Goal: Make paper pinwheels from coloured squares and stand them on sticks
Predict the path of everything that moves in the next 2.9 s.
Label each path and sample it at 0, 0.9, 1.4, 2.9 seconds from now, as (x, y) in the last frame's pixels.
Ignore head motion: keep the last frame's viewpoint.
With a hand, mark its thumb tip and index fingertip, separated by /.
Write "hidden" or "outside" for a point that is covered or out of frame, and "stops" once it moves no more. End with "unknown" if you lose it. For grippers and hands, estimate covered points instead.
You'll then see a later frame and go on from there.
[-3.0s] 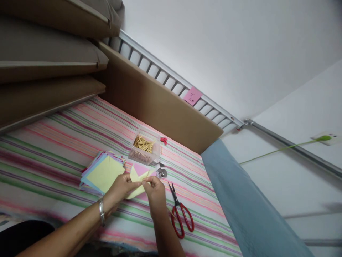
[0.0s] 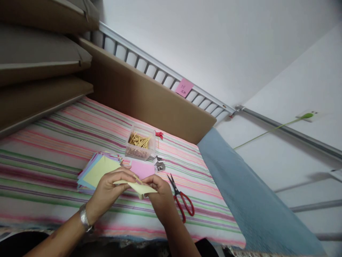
left hand: (134, 183)/(136, 184) (133, 182)/(134, 185) (133, 180)/(132, 181) (143, 182)/(137, 174)
right hand: (141, 187)/(141, 186) (145, 188)/(140, 187) (142, 184)/(141, 187) (152, 223)/(150, 216)

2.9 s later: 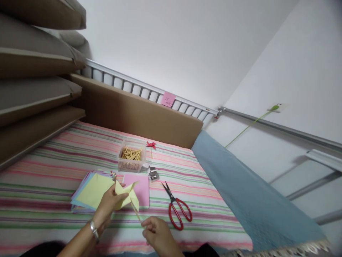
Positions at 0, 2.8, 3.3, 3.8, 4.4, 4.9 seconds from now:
yellow paper pinwheel: (127, 194) hidden (161, 148) stops
thin wooden stick: (137, 214) hidden (159, 154) stops
yellow paper square: (95, 190) (95, 190) (95, 190) (95, 190) (95, 190) (98, 181)

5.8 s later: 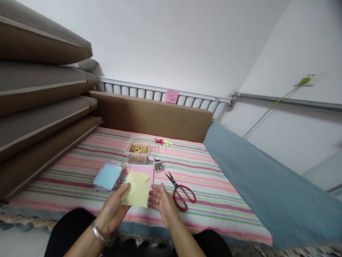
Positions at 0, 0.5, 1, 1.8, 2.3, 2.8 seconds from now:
yellow paper square: (136, 189) (145, 194) (141, 194) (139, 211) (145, 211) (132, 195)
red-handled scissors: (178, 188) (178, 188) (178, 188) (176, 191) (187, 210) (166, 228)
left hand: (131, 185)/(136, 182) (134, 189)/(139, 188) (140, 196)/(144, 193) (140, 208)/(140, 208) (145, 211)/(147, 208) (134, 197)/(133, 192)
right hand: (161, 185)/(151, 187) (152, 191)/(150, 189) (147, 194)/(145, 192) (182, 202)/(179, 188) (176, 216)/(175, 203) (154, 239)/(153, 233)

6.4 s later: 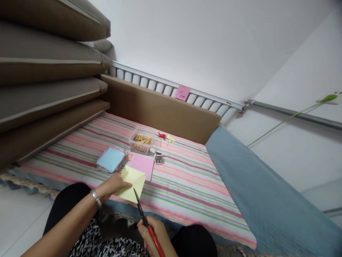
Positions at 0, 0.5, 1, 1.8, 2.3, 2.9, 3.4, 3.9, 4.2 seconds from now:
yellow paper square: (131, 183) (132, 184) (132, 183) (143, 209) (146, 194) (132, 182) stops
red-handled scissors: hidden hidden hidden (163, 204) (165, 198) hidden hidden (153, 222) (152, 222)
left hand: (133, 185)/(135, 180) (134, 185)/(135, 180) (135, 185)/(135, 182) (141, 207)/(145, 205) (145, 192)/(150, 190) (135, 180)/(133, 179) (137, 180)/(136, 179) stops

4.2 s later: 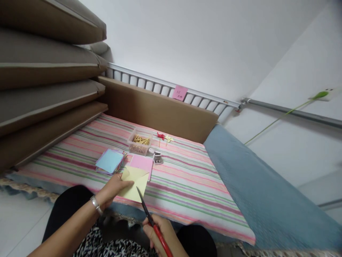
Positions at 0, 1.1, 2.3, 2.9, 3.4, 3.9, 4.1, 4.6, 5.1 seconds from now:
yellow paper square: (134, 183) (135, 185) (143, 203) (139, 188) stops
red-handled scissors: (152, 221) (153, 224) (163, 197) (160, 201) (159, 212) (159, 225) stops
left hand: (136, 182)/(136, 180) (137, 183)/(137, 181) (143, 194)/(143, 193) (143, 189)/(145, 186) (140, 186)/(140, 184) stops
right hand: (144, 227)/(143, 227) (145, 228)/(145, 231) (153, 198)/(155, 188) (151, 201)/(154, 192) unknown

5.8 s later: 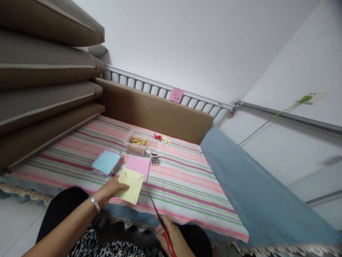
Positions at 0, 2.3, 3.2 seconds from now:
red-handled scissors: (163, 226) (151, 224) (151, 223)
right hand: (158, 232)/(154, 217) (144, 227)/(142, 228) (142, 225)/(142, 228)

